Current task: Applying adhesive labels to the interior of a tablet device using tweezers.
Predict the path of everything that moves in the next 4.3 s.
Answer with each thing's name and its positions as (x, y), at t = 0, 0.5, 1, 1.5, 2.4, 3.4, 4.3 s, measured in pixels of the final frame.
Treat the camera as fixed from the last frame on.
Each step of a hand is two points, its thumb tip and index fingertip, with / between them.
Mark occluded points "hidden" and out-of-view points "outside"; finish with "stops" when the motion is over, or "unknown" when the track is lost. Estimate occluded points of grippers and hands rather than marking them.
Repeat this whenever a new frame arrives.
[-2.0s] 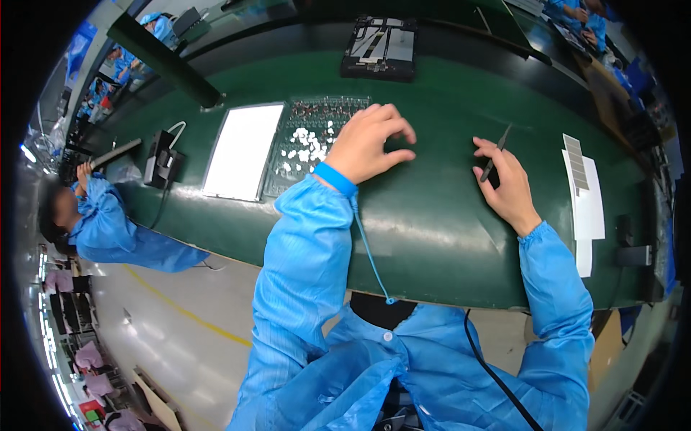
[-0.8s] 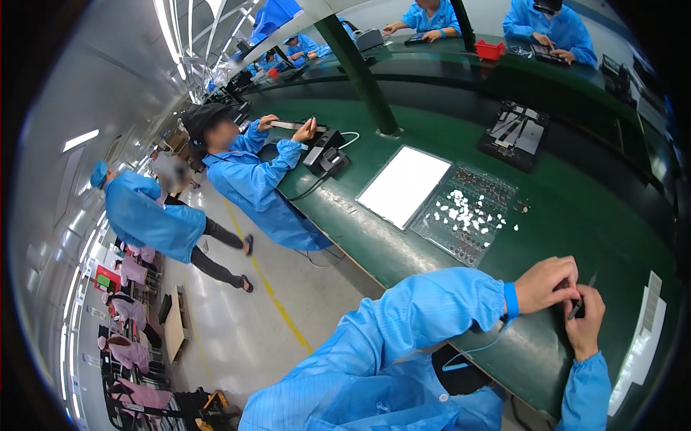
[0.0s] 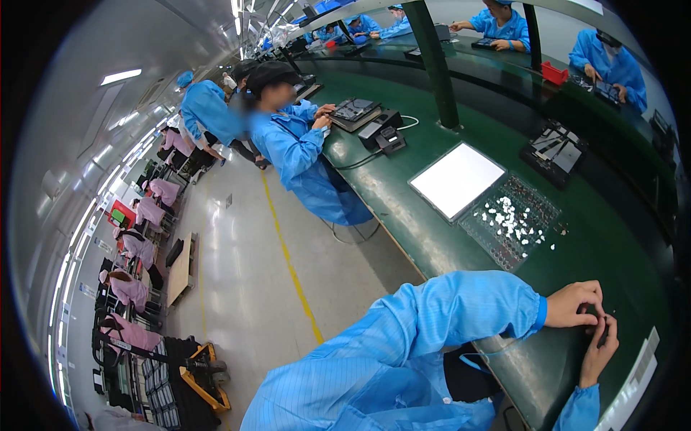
black tweezers: (605, 332) (596, 337) (595, 333) (619, 211) hidden hidden (619, 321)
opened tablet device: (607, 93) (607, 93) (607, 93) (607, 93) (621, 133) (576, 334) (573, 348)
left hand: (591, 323)/(596, 315) (588, 324)/(593, 318) (587, 320)/(599, 309) (585, 321)/(584, 311) (585, 324)/(587, 312) (574, 314)/(601, 286) (600, 314)/(604, 307)
right hand: (601, 319)/(599, 316) (593, 321)/(593, 315) (587, 321)/(595, 311) (613, 211)/(618, 197) (649, 161)/(645, 145) (617, 318)/(627, 299) (610, 311)/(618, 305)

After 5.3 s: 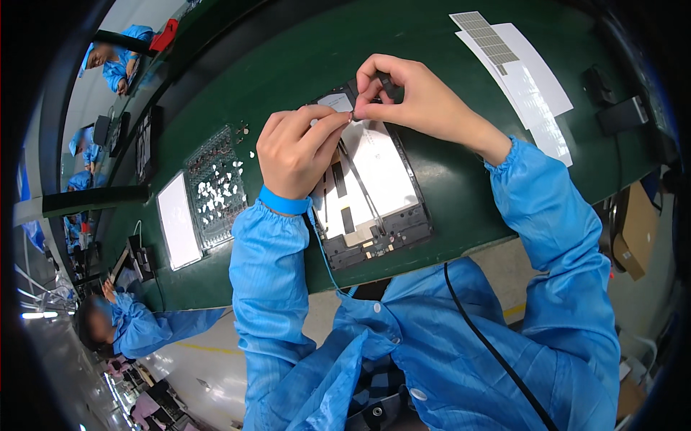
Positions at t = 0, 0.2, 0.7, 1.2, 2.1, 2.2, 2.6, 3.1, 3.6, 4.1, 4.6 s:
black tweezers: (388, 86) (384, 90) (383, 78) (379, 82) (393, 78) (399, 78) (418, 64) (443, 48) (469, 33) (448, 73) (447, 70)
sheet of gray adhesive labels: (518, 84) (518, 84) (518, 84) (518, 84) (518, 84) (518, 84) (506, 72) (479, 86) (421, 139) (424, 127) (421, 128)
left hand: (342, 124)/(347, 113) (350, 124)/(351, 117) (361, 112)/(351, 112) (363, 117)/(356, 113) (274, 117)/(268, 112) (234, 129)/(233, 123) (297, 130)/(280, 110) (326, 146)/(326, 121) (429, 150)/(429, 125) (426, 146)/(428, 122) (422, 141)/(431, 120)
right hand: (360, 114)/(364, 94) (364, 116)/(365, 95) (367, 99)/(365, 71) (367, 102)/(365, 74) (380, 100)/(374, 71) (384, 98)/(379, 69) (488, 45)/(520, 28) (459, 70)/(484, 41) (452, 30)/(435, 34) (438, 70)/(434, 73) (435, 68)/(434, 74)

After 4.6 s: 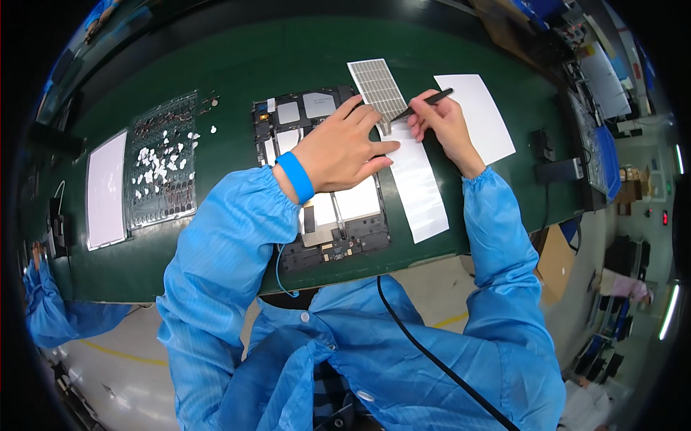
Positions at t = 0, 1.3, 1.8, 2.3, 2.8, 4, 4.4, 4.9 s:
black tweezers: (422, 105) (320, 78) (420, 99) (412, 113) (406, 110) (362, 76) (365, 79) (393, 134)
left hand: (387, 159)/(396, 143) (277, 133)/(281, 113) (316, 131)/(325, 120) (363, 165)/(379, 144) (376, 160)/(386, 144) (318, 119)/(328, 96) (320, 120)/(332, 103) (289, 97)/(281, 68)
right hand: (413, 100)/(408, 104) (306, 73)/(311, 79) (412, 94)/(405, 95) (404, 107)/(399, 108) (398, 108)/(394, 111) (352, 68)/(351, 77) (355, 73)/(353, 76) (378, 132)/(377, 124)

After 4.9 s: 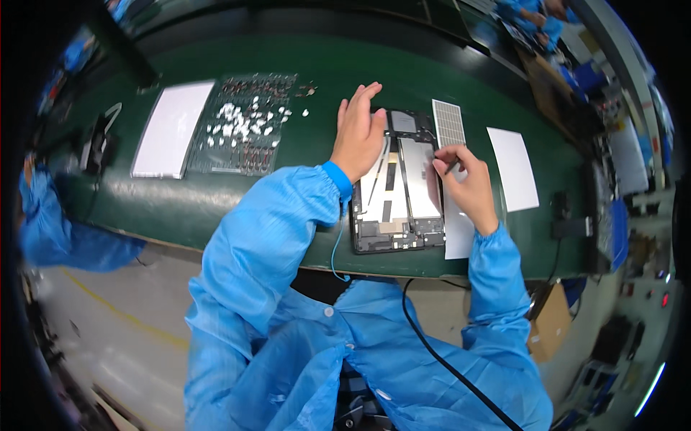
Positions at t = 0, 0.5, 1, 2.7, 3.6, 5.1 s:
black tweezers: (450, 167) hidden hidden (444, 143) (435, 149) (449, 158)
opened tablet device: (397, 183) (381, 69) (277, 25) stops
left hand: (379, 111)/(378, 85) (360, 93)/(340, 74) (395, 125)/(394, 108) (336, 105)/(337, 95) (382, 150)/(386, 144) (408, 163)/(418, 162)
right hand: (439, 162)/(439, 155) (453, 66)/(464, 64) (399, 45)/(405, 42) (426, 147)/(427, 137) (413, 160)/(415, 149) (409, 168)/(422, 160)

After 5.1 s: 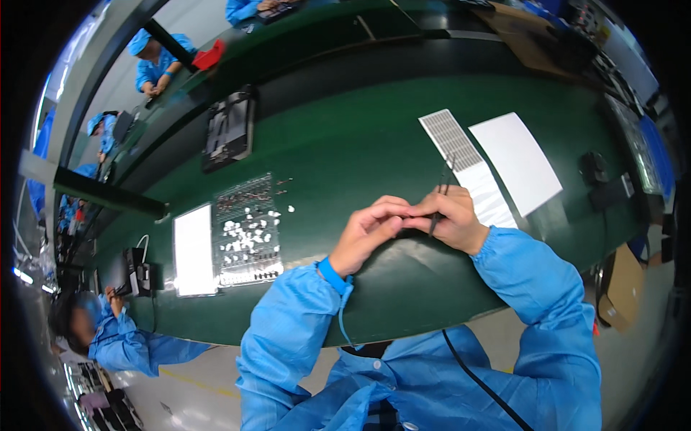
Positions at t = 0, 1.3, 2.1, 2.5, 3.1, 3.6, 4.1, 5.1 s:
black tweezers: (442, 196) (455, 180) (464, 160) (478, 158) (483, 170) (465, 183) (464, 165) (518, 138)
sheet of gray adhesive labels: (471, 169) (430, 231) (402, 221) (426, 208) (407, 199) (409, 211) (407, 205) (494, 163)
tiny wired component: hidden hidden (365, 155) (353, 167) (377, 160) (381, 166) (366, 161) hidden
left hand: (399, 223)/(412, 214) (412, 225)/(390, 164) (402, 209)/(365, 157) (395, 209)/(352, 165) (407, 212)/(372, 157) (405, 218)/(375, 162) (404, 215)/(361, 160) (413, 224)/(420, 215)
right hand: (404, 225)/(413, 212) (439, 212)/(431, 180) (435, 196)/(445, 171) (464, 193)/(482, 179) (428, 201)/(447, 173) (425, 213)/(432, 187) (442, 187)/(433, 164) (506, 144)/(503, 129)

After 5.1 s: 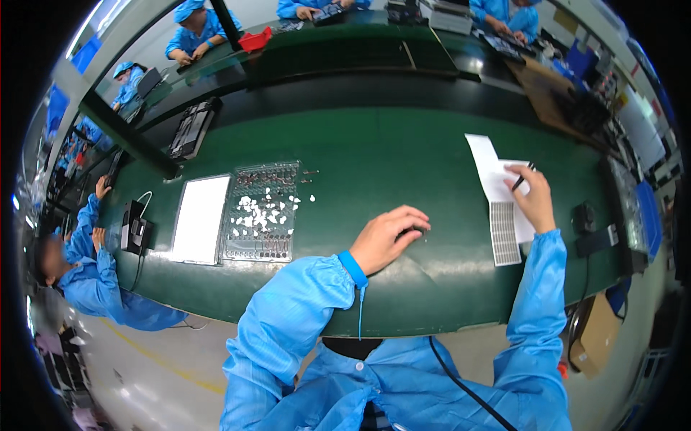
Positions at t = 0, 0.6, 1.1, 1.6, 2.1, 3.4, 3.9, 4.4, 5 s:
black tweezers: (521, 178) (444, 169) (349, 73) hidden hidden (472, 158) (436, 179) (453, 173) (444, 182)
opened tablet device: (327, 11) (327, 11) (327, 11) (329, 40) (331, 82) (397, 231) (411, 253) (410, 260) (410, 260)
tiny wired component: hidden hidden hidden hidden hidden hidden hidden (423, 183) (411, 194)
left hand: (419, 234)/(426, 227) (416, 236)/(419, 233) (414, 236)/(417, 236) (422, 238)/(423, 233) (403, 231)/(403, 233) (382, 220)/(356, 173) (385, 244)/(386, 210) (403, 205)/(426, 181) (404, 197)/(404, 191)
right hand: (509, 182)/(510, 168) (429, 178)/(422, 165) (344, 76)/(339, 68) (343, 54)/(336, 47) (359, 96)/(348, 86) (463, 174)/(451, 153) (425, 169)/(425, 170) (433, 178)/(433, 167) (420, 190)/(427, 183)

